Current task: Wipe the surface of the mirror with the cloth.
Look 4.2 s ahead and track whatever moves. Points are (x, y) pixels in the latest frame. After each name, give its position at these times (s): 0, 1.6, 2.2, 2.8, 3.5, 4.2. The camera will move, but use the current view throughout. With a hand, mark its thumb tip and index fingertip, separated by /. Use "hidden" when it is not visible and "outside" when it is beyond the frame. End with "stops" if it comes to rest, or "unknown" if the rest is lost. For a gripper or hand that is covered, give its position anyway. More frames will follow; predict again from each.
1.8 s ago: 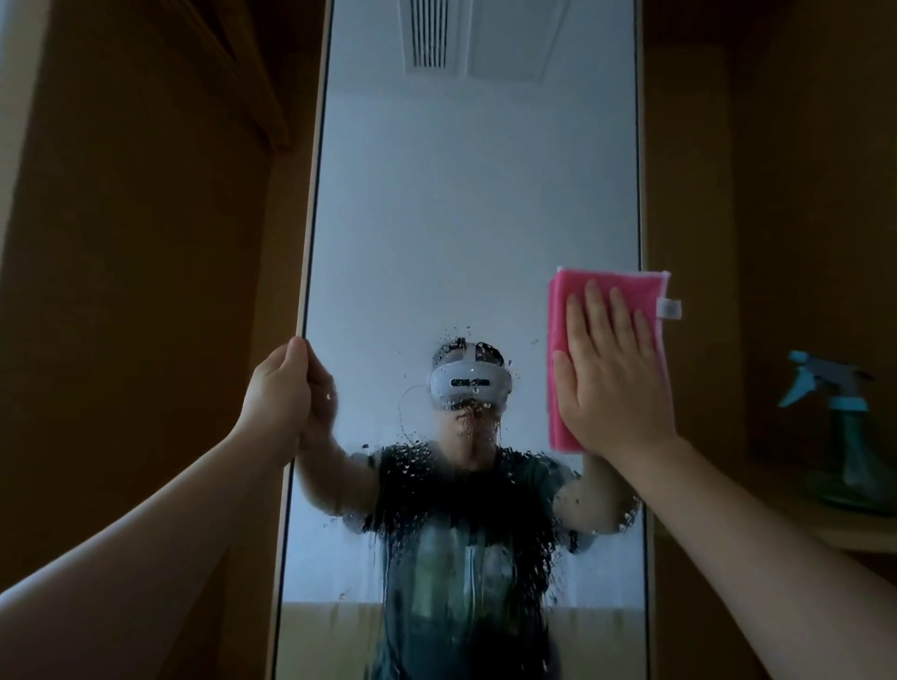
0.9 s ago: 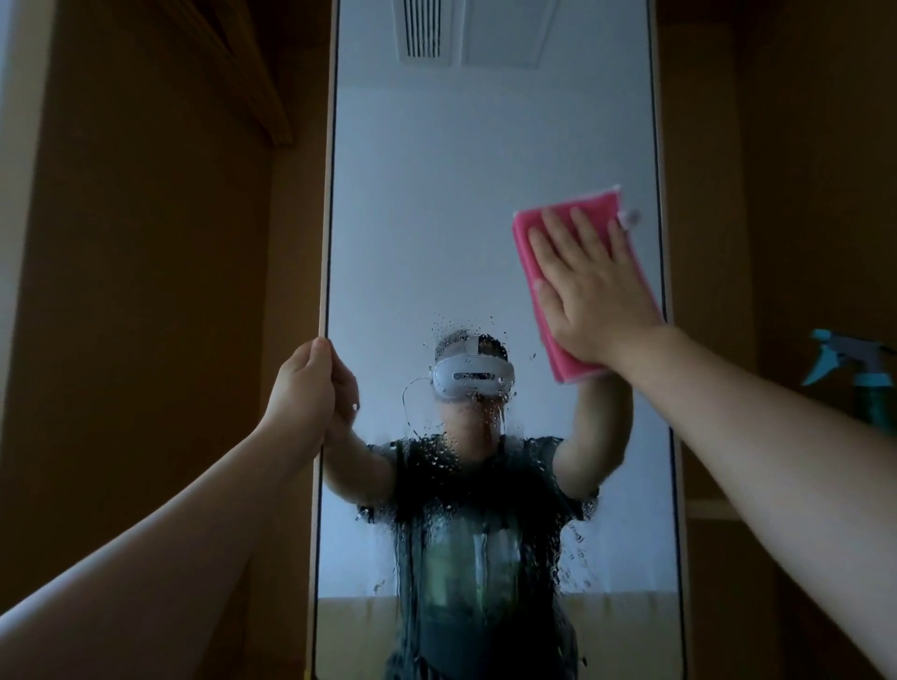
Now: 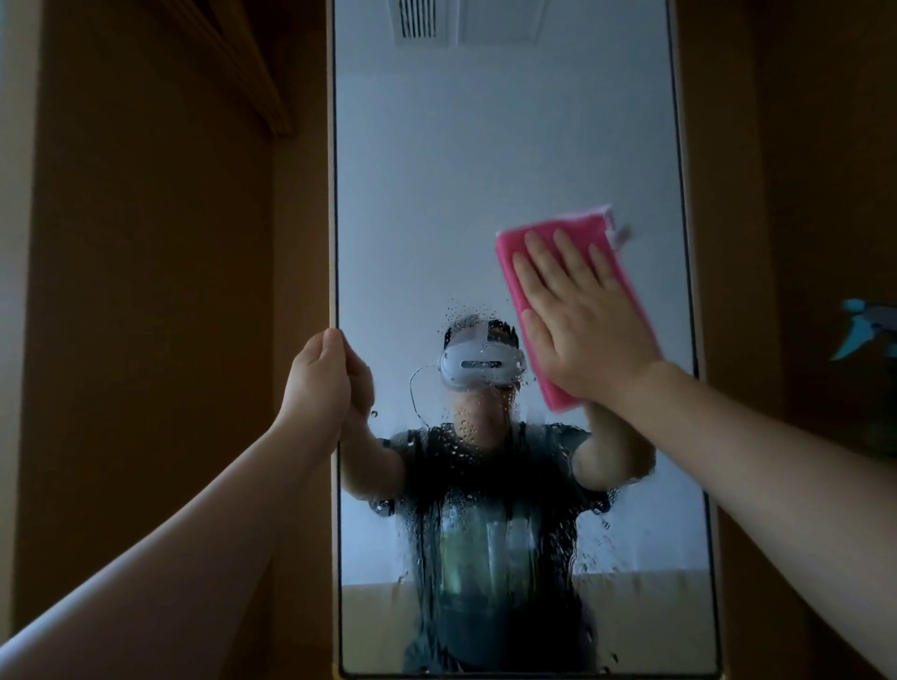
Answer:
pink cleaning cloth: (572, 307) (495, 249) (468, 478) (457, 443) (417, 272) (417, 464)
left hand: (331, 330)/(340, 358) (343, 320)/(354, 338) (328, 343)/(355, 370) (331, 398)/(348, 435) (324, 405)/(338, 444) (323, 424)/(349, 444)
right hand: (527, 307)/(525, 251) (449, 253)/(446, 202) (418, 489)/(400, 422) (406, 452)/(388, 391) (357, 265)/(361, 212) (363, 479)/(346, 409)

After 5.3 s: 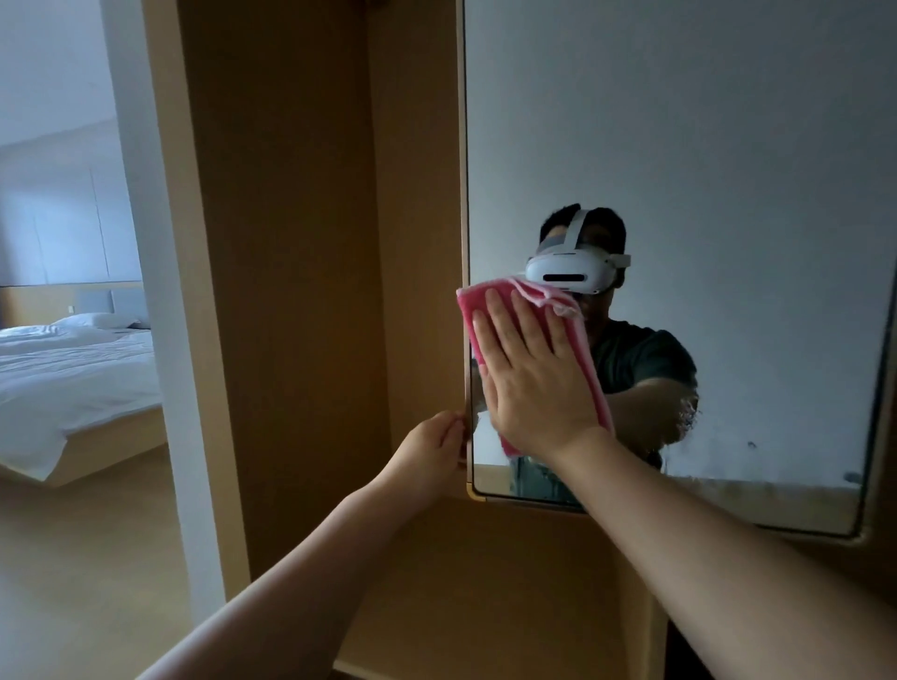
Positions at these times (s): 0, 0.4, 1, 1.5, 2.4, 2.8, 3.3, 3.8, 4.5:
pink cleaning cloth: (533, 365) (528, 449) (607, 373) (639, 384) (664, 459) (774, 371) (817, 358) (798, 477) (606, 480)
left hand: (459, 421)/(477, 428) (453, 424)/(475, 433) (466, 407)/(479, 431) stops
right hand: (482, 363)/(480, 304) (482, 456)/(480, 397) (558, 373)/(554, 309) (588, 383)/(586, 321) (623, 467)/(609, 408) (715, 371)/(715, 303) (751, 346)/(776, 280) (741, 457)/(788, 404) (560, 497)/(568, 441)

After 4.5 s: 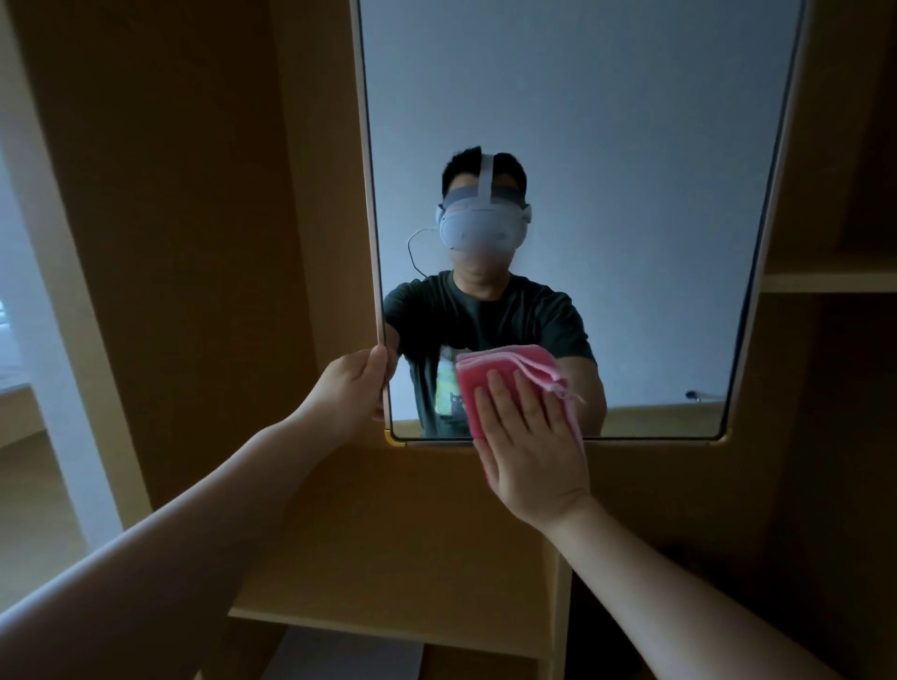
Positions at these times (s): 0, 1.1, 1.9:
pink cleaning cloth: (520, 411) outside outside
left hand: (380, 342)/(392, 380) outside outside
right hand: (478, 431)/(484, 377) outside outside

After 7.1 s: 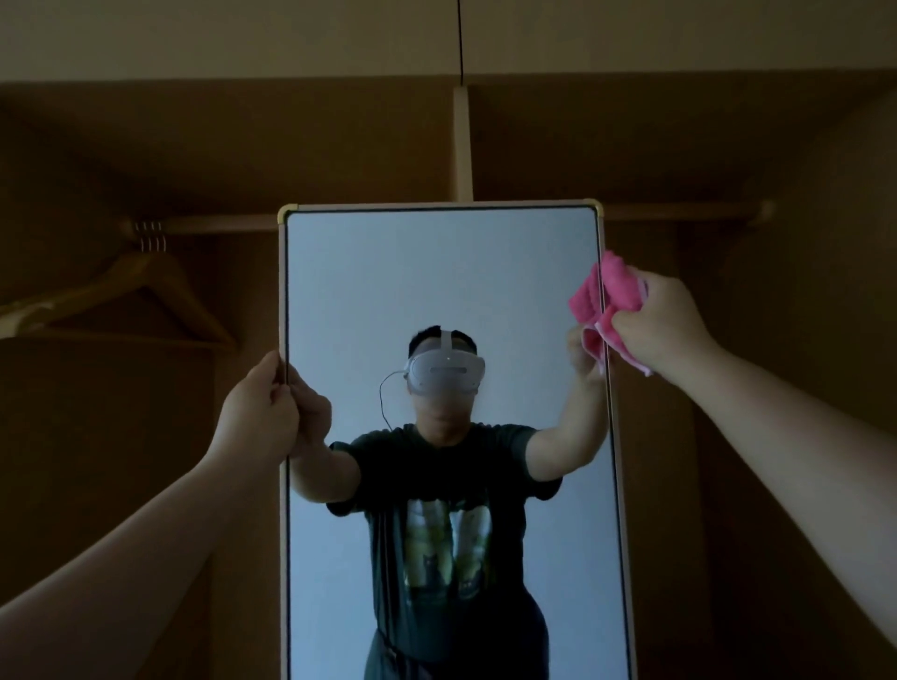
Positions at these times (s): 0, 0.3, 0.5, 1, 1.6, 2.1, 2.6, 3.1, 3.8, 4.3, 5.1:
pink cleaning cloth: hidden (624, 329) (625, 351) (628, 405) (632, 474) (634, 517) (636, 568) (637, 629) outside outside outside

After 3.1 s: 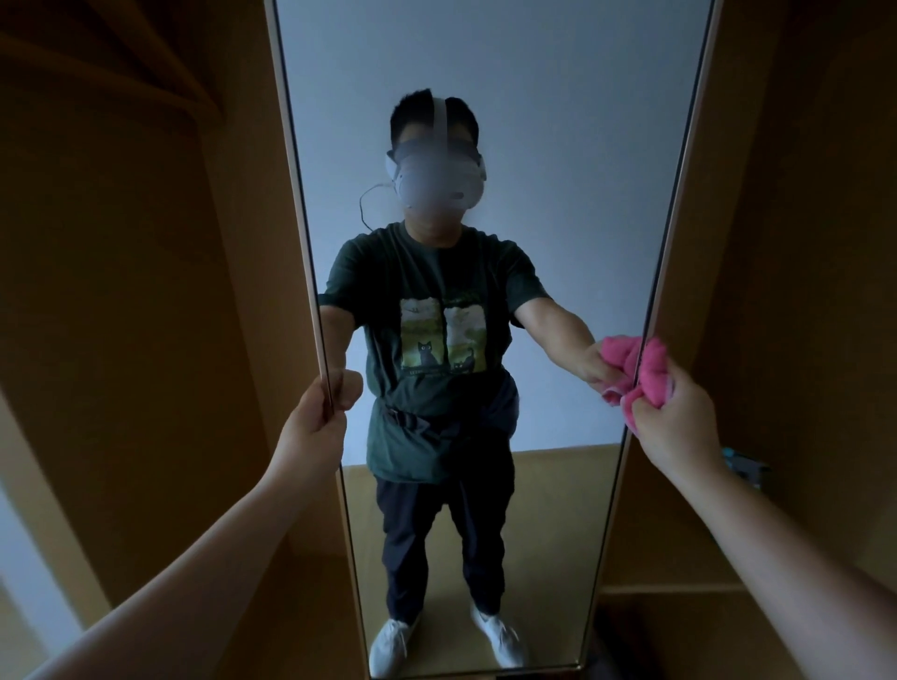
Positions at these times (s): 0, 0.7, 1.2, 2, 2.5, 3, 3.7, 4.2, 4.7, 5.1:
pink cleaning cloth: (649, 380) (636, 435) (630, 463) (615, 545) (610, 567) (608, 596) (601, 638) (594, 661) outside (513, 640)
left hand: (337, 418)/(360, 387) (331, 496)/(359, 455) (333, 514)/(362, 474) (343, 565)/(359, 543) (367, 585)/(354, 540) (367, 603)/(346, 539) (361, 609)/(347, 556) (357, 608)/(344, 555) (359, 614)/(342, 549) (407, 611)/(400, 562)
right hand: (626, 399)/(622, 376) (614, 452)/(607, 429) (609, 482)/(603, 464) (604, 559)/(598, 540) (597, 583)/(597, 559) (594, 613)/(592, 586) (587, 654)/(585, 626) (582, 676)/(581, 639) outside/(600, 674) (492, 627)/(516, 600)

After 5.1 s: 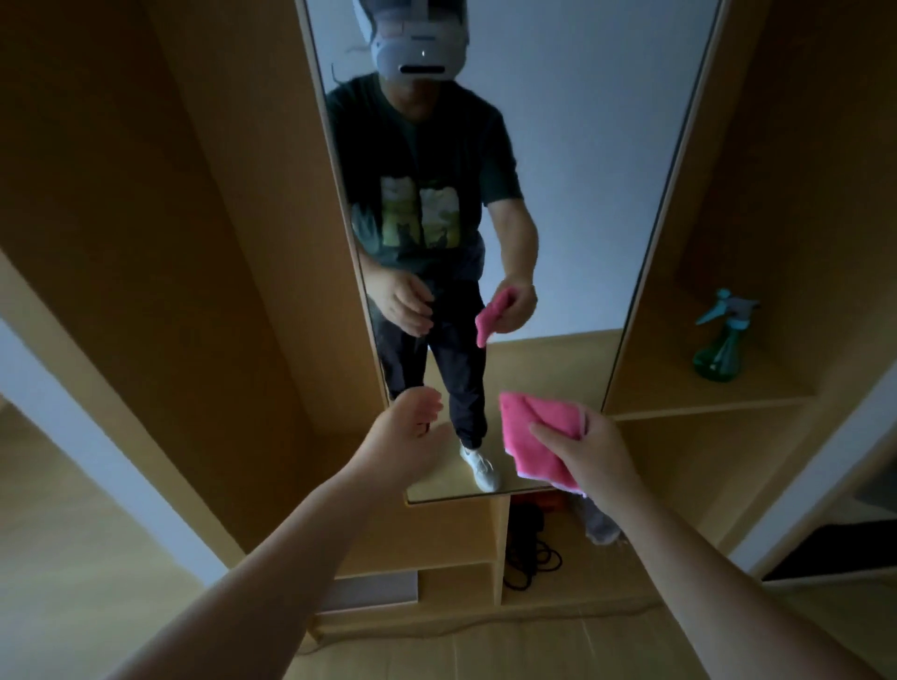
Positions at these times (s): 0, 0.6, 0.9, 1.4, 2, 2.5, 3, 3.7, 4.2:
pink cleaning cloth: (541, 440) (478, 293) (394, 157) outside outside outside outside outside outside
left hand: (450, 425)/(437, 392) (471, 292)/(460, 263) (376, 145)/(366, 106) outside outside outside outside outside outside
right hand: (524, 431)/(541, 413) (511, 269)/(512, 263) (512, 130)/(507, 132) outside outside outside outside outside outside

